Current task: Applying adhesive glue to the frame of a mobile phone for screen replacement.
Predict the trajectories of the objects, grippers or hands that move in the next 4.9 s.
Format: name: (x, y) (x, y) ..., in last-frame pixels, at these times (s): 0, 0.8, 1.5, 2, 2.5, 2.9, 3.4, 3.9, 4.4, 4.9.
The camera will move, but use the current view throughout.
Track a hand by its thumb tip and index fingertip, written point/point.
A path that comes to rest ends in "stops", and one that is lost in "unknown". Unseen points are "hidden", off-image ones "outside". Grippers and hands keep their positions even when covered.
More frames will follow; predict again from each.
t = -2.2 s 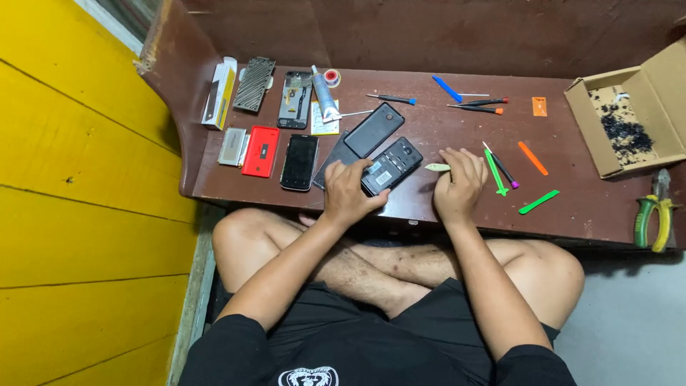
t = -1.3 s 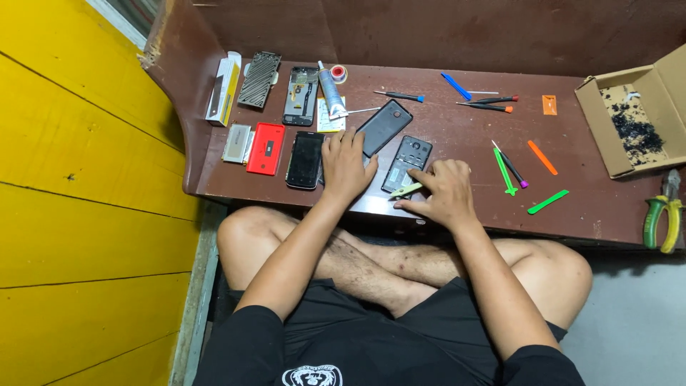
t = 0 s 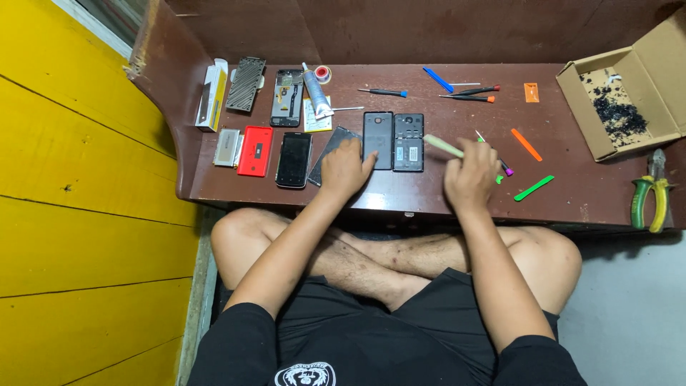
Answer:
black phone back cover: (377, 139) (374, 138) (404, 149) (415, 134) (406, 139) (406, 141) (406, 141) (408, 143) (415, 146) (416, 147)
pale green brush: (444, 146) (425, 152) (470, 134) stops
left hand: (376, 154)/(358, 156) (362, 158)/(356, 162) (412, 174)/(403, 165) (411, 174)/(402, 149) (406, 173)/(398, 162) (405, 178)/(400, 166) (405, 177)/(401, 164) (403, 149)/(394, 133) (405, 138)/(396, 134) (402, 136)/(401, 119)
right hand: (457, 162)/(457, 141) (405, 155)/(411, 153) (415, 155)/(422, 140) (420, 153)/(433, 137) (415, 160)/(418, 152) (413, 167)/(420, 155) (412, 178)/(414, 162) (412, 179)/(415, 164) (415, 176)/(419, 167) (394, 174)/(419, 169)

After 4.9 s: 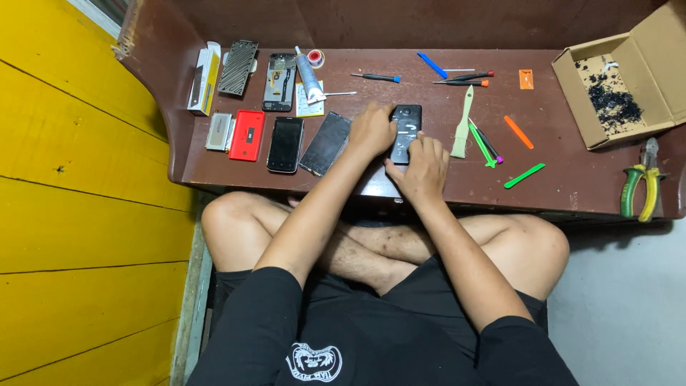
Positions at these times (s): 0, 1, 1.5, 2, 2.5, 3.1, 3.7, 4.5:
black phone body: (405, 133) (337, 160) (209, 132) (213, 134) (214, 127) stops
black phone back cover: (405, 132) (334, 160) (207, 130) (212, 131) (214, 126) stops
gray phone screen panel: (326, 144) (326, 144) (332, 160) (407, 134) (379, 148) (394, 145) (391, 132) (386, 139)
T-7000 glue tube: (309, 76) (309, 76) (309, 76) (309, 76) (309, 76) (309, 66) (390, 159) (442, 136)
white glue tube cap: (315, 95) (315, 95) (315, 95) (315, 95) (315, 95) (338, 132) (366, 179) (398, 153)
left hand: (395, 122)/(394, 105) (335, 155)/(322, 145) (230, 125)/(198, 116) (234, 135)/(203, 127) (243, 118)/(215, 100) (323, 82)/(300, 67) (390, 172)/(382, 162) (397, 156)/(394, 156)
right hand: (386, 160)/(410, 155) (343, 201)/(371, 138) (327, 190)/(326, 180) (436, 141)/(436, 146) (375, 181)/(378, 167) (376, 176)/(385, 167) (384, 171)/(406, 134) (418, 135)/(412, 142)

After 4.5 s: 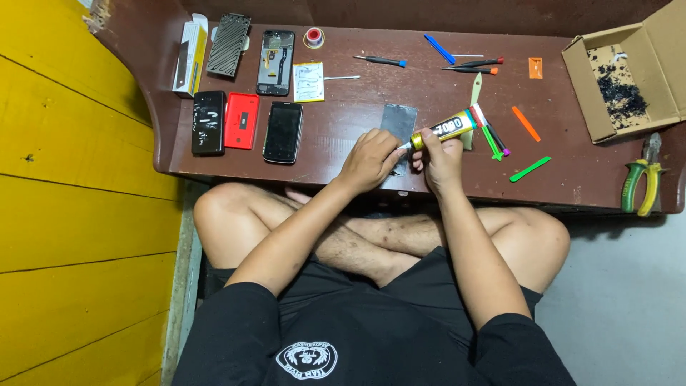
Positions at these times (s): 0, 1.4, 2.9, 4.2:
T-7000 glue tube: (448, 129) (453, 132) (420, 105) (419, 105)
white glue tube cap: (404, 147) (380, 128) (394, 143) (393, 143)
left hand: (403, 151)/(400, 150) (377, 125)/(379, 135) (397, 147)/(387, 141) (396, 147)/(386, 144)
right hand: (424, 128)/(417, 135) (429, 128)/(423, 126) (396, 105)/(406, 106) (397, 109)/(410, 108)

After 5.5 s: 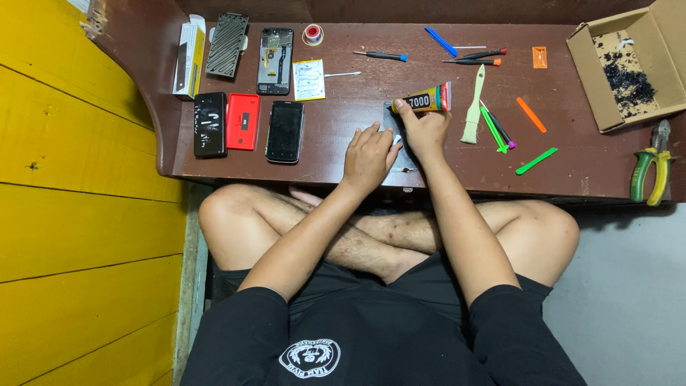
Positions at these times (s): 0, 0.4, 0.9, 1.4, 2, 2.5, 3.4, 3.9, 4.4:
T-7000 glue tube: (422, 101) (422, 100) (423, 101) (424, 101) (425, 101) (428, 101) (431, 102) (438, 102) (441, 102)
right hand: (401, 105)/(414, 103) (401, 105)/(413, 102) (402, 106)/(414, 105) (403, 107)/(416, 105) (404, 106)/(417, 105) (407, 106)/(418, 105) (409, 102)/(419, 104) (415, 103)/(427, 105) (418, 102)/(430, 104)

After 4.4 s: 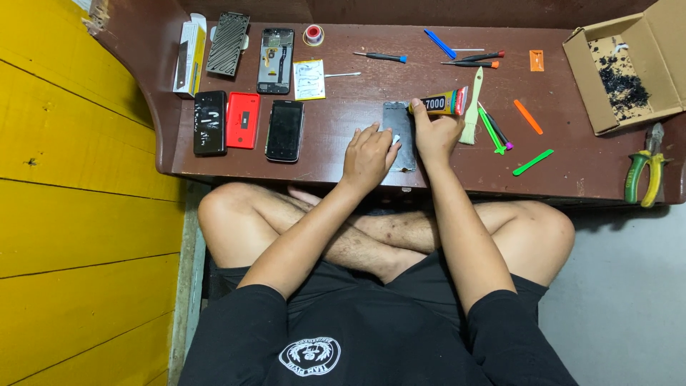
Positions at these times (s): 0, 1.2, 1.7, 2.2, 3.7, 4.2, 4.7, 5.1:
T-7000 glue tube: (441, 103) (446, 105) (447, 105) (446, 105) (433, 106) (426, 105) (421, 106) (417, 107)
right hand: (417, 103)/(429, 106) (422, 104)/(434, 107) (423, 104)/(434, 108) (421, 106)/(431, 109) (411, 105)/(422, 107) (405, 108)/(416, 110) (401, 112)/(411, 114) (397, 113)/(407, 112)

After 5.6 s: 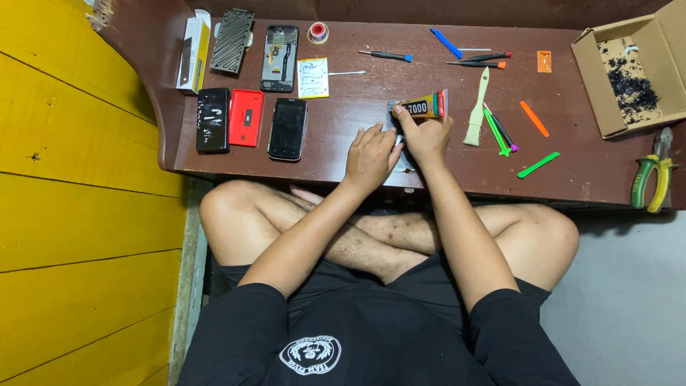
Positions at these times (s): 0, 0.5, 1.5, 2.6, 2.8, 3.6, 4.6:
T-7000 glue tube: (421, 107) (425, 107) (436, 108) (445, 107) stops
right hand: (400, 112)/(412, 112) (404, 113)/(416, 114) (414, 108)/(425, 110) (421, 109)/(433, 111) (423, 109)/(433, 111) stops

